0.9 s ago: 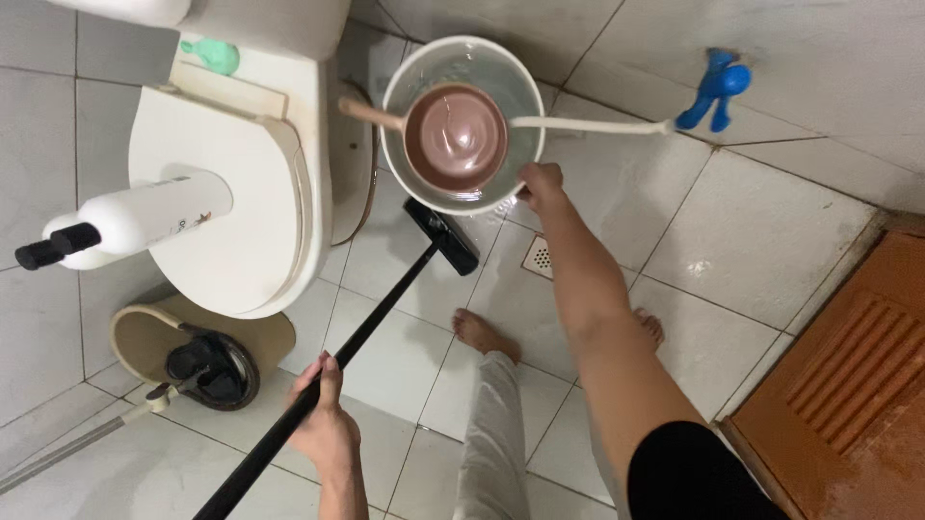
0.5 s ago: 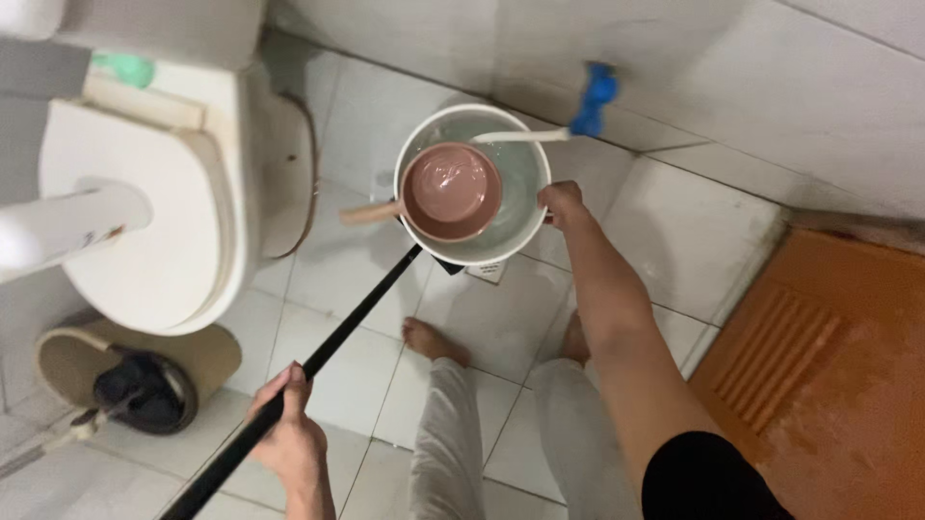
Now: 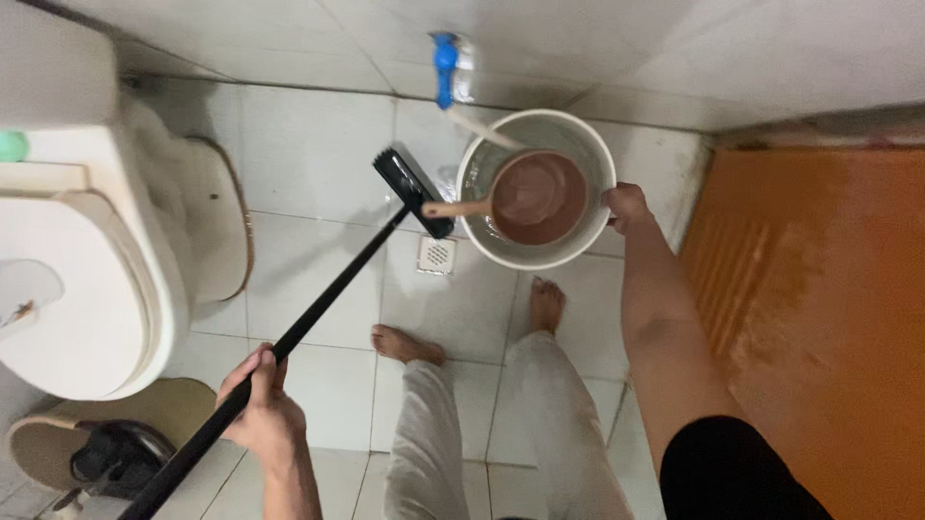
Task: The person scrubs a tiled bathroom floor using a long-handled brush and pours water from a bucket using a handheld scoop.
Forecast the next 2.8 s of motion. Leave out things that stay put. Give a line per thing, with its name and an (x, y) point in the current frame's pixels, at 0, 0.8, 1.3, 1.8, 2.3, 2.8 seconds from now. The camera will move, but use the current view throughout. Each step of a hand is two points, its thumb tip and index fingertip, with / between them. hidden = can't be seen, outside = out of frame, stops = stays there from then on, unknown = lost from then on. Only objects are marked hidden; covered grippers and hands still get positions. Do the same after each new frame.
black long-handled floor brush: (321, 305) (348, 301) (326, 297) (313, 313) (320, 442) outside
pink water scoop with handle: (535, 198) (542, 205) (547, 205) (567, 191) (546, 207) (444, 288)
left hand: (266, 360)/(261, 361) (316, 337)/(312, 338) (295, 330)/(293, 330) (291, 337)/(289, 328) (314, 459)/(310, 450) outside
right hand: (599, 197)/(600, 189) (510, 201)/(484, 197) (550, 216)/(534, 214) (540, 244)/(561, 238) (563, 275)/(570, 274) (506, 322)/(504, 303)

